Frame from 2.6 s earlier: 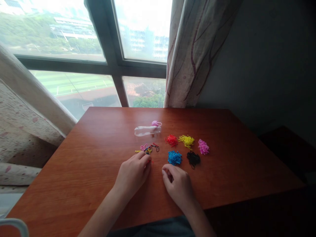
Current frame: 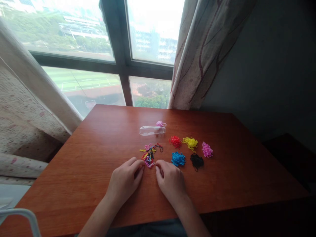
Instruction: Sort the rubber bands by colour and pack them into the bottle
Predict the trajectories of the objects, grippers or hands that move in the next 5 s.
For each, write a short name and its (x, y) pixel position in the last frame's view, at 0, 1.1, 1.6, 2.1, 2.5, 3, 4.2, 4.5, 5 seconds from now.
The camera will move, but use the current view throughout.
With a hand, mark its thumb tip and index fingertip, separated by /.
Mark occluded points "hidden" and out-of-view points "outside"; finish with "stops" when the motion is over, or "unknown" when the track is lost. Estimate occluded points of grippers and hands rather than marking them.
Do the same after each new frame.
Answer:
pink rubber band: (153, 165) (151, 168) (154, 169) (153, 169) (152, 171) (171, 164) hidden hidden hidden
red rubber band: hidden (149, 168) (149, 168) (149, 168) (149, 168) (149, 166) (153, 162) (165, 144) (171, 139)
left hand: (142, 167)/(144, 167) (142, 167)/(144, 167) (142, 167)/(144, 167) (144, 170)/(148, 167) (144, 172)/(148, 171) (143, 170)/(147, 168) (147, 165)/(150, 164) (161, 147)/(161, 148) (167, 140)/(166, 142)
right hand: (159, 168)/(155, 168) (155, 168)/(154, 170) (158, 172)/(156, 174) (158, 173)/(156, 174) (157, 173)/(155, 176) (176, 170)/(174, 171) (194, 166)/(193, 166) (172, 178)/(167, 178) (172, 178)/(168, 179)

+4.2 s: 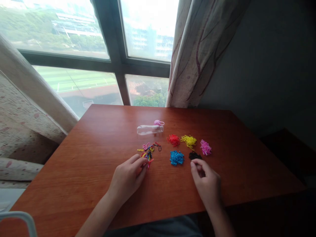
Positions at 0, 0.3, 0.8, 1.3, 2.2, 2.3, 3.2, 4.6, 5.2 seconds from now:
red rubber band: (151, 161) (163, 143) (169, 138) (168, 139) hidden hidden hidden hidden hidden
pink rubber band: hidden hidden hidden hidden (147, 165) (147, 165) (147, 166) (209, 150) hidden
left hand: (145, 165)/(148, 164) (159, 147)/(160, 148) (165, 139)/(164, 141) (164, 142)/(164, 143) (141, 165)/(143, 165) (142, 166)/(144, 166) (142, 167)/(144, 168) (142, 166)/(143, 167) (146, 169)/(147, 170)
right hand: (193, 164)/(192, 164) (171, 177)/(166, 178) (171, 177)/(167, 178) (171, 177)/(167, 178) (164, 176)/(161, 178) (162, 175)/(158, 177) (152, 168)/(151, 171) (212, 151)/(212, 151) (174, 166)/(171, 168)

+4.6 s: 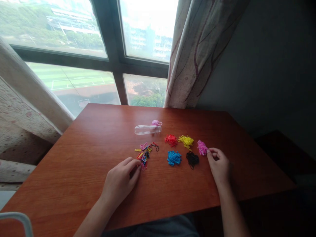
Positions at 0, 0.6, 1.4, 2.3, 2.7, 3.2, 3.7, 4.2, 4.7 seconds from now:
red rubber band: hidden (146, 166) (147, 166) (151, 167) (162, 148) (169, 138) hidden hidden hidden
left hand: (140, 167)/(141, 168) (143, 169)/(145, 170) (144, 168)/(144, 171) (146, 169)/(146, 171) (157, 149)/(156, 150) (166, 138)/(164, 140) (144, 148)/(144, 149) (137, 162)/(138, 161) (140, 166)/(141, 166)
right hand: (208, 151)/(209, 152) (171, 166)/(168, 168) (164, 172)/(161, 174) (164, 173)/(161, 174) (164, 173)/(161, 175) (165, 173)/(160, 174) (163, 173)/(160, 175) (163, 173)/(159, 175) (154, 173)/(152, 175)

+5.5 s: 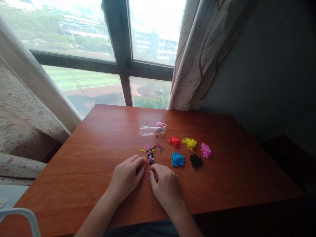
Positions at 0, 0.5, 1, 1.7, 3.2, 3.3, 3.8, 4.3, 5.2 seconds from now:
pink rubber band: (149, 176) (145, 178) (144, 180) (181, 161) hidden hidden hidden hidden hidden
left hand: (143, 165)/(144, 168) (143, 166)/(144, 168) (143, 165)/(144, 168) (143, 166)/(144, 167) (143, 165)/(144, 166) (143, 165)/(144, 166) (144, 165)/(144, 165) (151, 157)/(151, 158) (140, 162)/(141, 161)
right hand: (154, 172)/(152, 175) (146, 181)/(148, 181) (149, 182)/(149, 187) (182, 164)/(181, 167) (186, 162)/(183, 164) (173, 166)/(170, 169) (165, 172)/(162, 175) stops

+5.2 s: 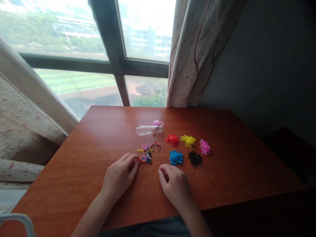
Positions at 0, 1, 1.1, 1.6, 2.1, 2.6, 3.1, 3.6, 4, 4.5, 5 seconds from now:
red rubber band: (140, 161) (142, 159) (141, 159) (140, 159) (170, 137) hidden hidden hidden hidden hidden hidden
left hand: (138, 162)/(139, 161) (139, 163)/(139, 163) (138, 162)/(138, 162) (139, 159)/(138, 161) (168, 136)/(168, 138) (158, 145)/(157, 145) (140, 161)/(141, 163) stops
right hand: (163, 171)/(160, 175) (163, 171)/(160, 176) (163, 172)/(160, 176) (162, 172)/(160, 176) (163, 172)/(160, 174) (163, 172)/(160, 175) (158, 167)/(155, 165) (153, 164)/(149, 164) (151, 165)/(148, 157) (149, 158)/(143, 155) (150, 160)/(146, 160)

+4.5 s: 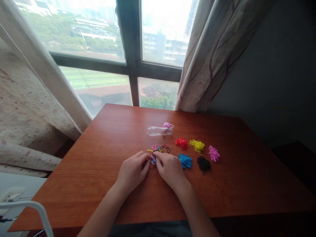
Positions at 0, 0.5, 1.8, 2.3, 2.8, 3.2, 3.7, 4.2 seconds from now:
blue rubber band: (154, 158) (155, 159) (182, 163) hidden hidden hidden hidden hidden
right hand: (158, 158)/(152, 155) (160, 160)/(155, 159) (181, 165)/(178, 162) (165, 169)/(161, 165) (161, 163)/(159, 163) (161, 166)/(160, 166) stops

